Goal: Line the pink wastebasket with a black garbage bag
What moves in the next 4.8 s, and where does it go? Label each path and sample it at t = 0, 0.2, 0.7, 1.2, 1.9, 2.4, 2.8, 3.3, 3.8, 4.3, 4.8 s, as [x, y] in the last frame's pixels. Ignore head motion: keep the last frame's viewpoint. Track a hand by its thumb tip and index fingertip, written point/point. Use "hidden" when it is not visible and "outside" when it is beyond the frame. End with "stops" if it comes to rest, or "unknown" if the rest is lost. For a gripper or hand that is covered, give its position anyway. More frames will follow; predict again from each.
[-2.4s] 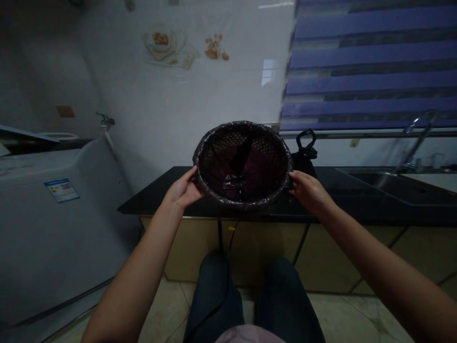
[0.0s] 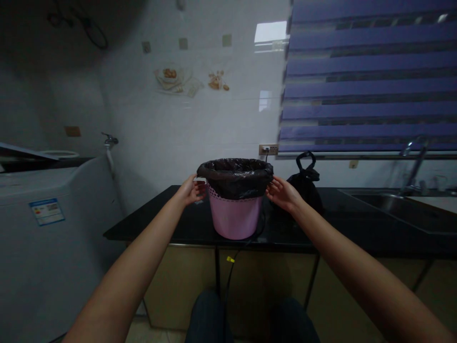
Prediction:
left hand: [199, 175]/[203, 180] [204, 181]/[205, 182] [205, 182]/[205, 180] [209, 182]/[208, 175] [207, 179]/[206, 176] [197, 177]/[201, 175] [191, 177]/[193, 177] [224, 178]/[230, 169] [224, 180]/[228, 174] [225, 179]/[229, 168] [227, 181]/[227, 175]
right hand: [272, 177]/[270, 179] [269, 181]/[268, 180] [272, 179]/[272, 180] [275, 176]/[273, 180] [279, 176]/[278, 181] [274, 174]/[272, 173] [283, 168]/[283, 172] [252, 170]/[246, 169] [252, 171]/[249, 177] [247, 171]/[240, 168] [242, 177]/[243, 178]

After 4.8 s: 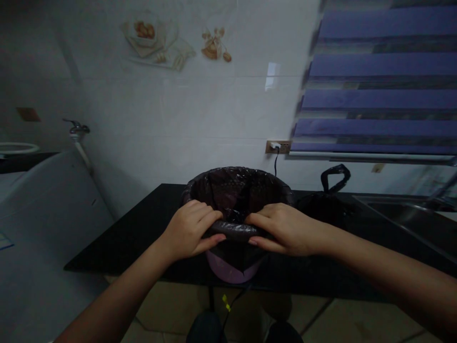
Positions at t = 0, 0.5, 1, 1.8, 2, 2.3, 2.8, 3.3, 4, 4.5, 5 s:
left hand: [223, 235]/[223, 220] [204, 232]/[215, 205] [187, 196]/[197, 207] [189, 196]/[199, 198] [185, 201]/[197, 190] [184, 170]/[184, 171] [217, 166]/[216, 165] [217, 171]/[219, 172] [218, 166]/[218, 166] [218, 170]/[222, 169] [221, 166]/[221, 165]
right hand: [250, 241]/[249, 229] [282, 202]/[269, 197] [297, 208]/[283, 213] [292, 204]/[277, 202] [296, 210]/[279, 192] [291, 172]/[287, 173] [262, 167]/[264, 168] [261, 171]/[263, 173] [258, 167]/[259, 167] [254, 170]/[253, 170] [250, 166]/[250, 164]

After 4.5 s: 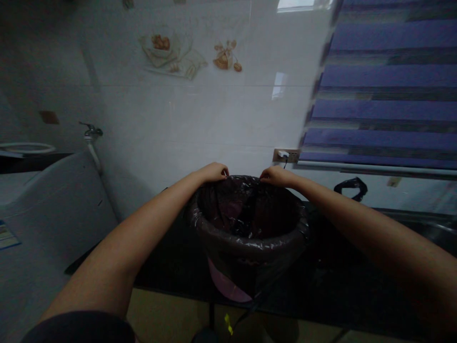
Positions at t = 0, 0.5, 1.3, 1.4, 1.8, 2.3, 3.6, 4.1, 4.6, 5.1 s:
left hand: [225, 178]/[228, 177] [229, 174]/[228, 173] [230, 177]/[232, 177] [232, 176]/[231, 176] [235, 182]/[233, 180] [237, 182]/[231, 177] [210, 186]/[203, 188] [206, 185]/[194, 189] [202, 198]/[196, 196] [200, 200]/[187, 202]
right hand: [263, 180]/[261, 180] [258, 175]/[258, 173] [253, 177]/[250, 177] [251, 176]/[249, 175] [245, 180]/[245, 177] [248, 183]/[248, 175] [278, 188]/[279, 186] [285, 191]/[290, 189] [290, 196]/[292, 193] [297, 203]/[305, 204]

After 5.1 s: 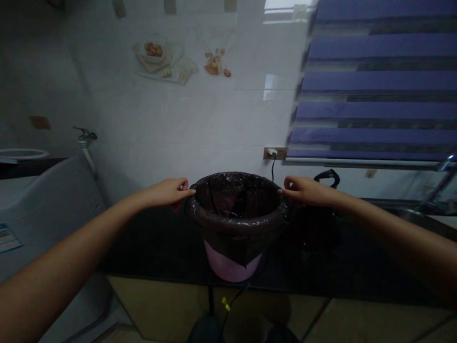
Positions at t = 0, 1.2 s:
left hand: [197, 192]/[186, 194] [190, 205]/[186, 210]
right hand: [278, 190]/[286, 192] [286, 207]/[290, 207]

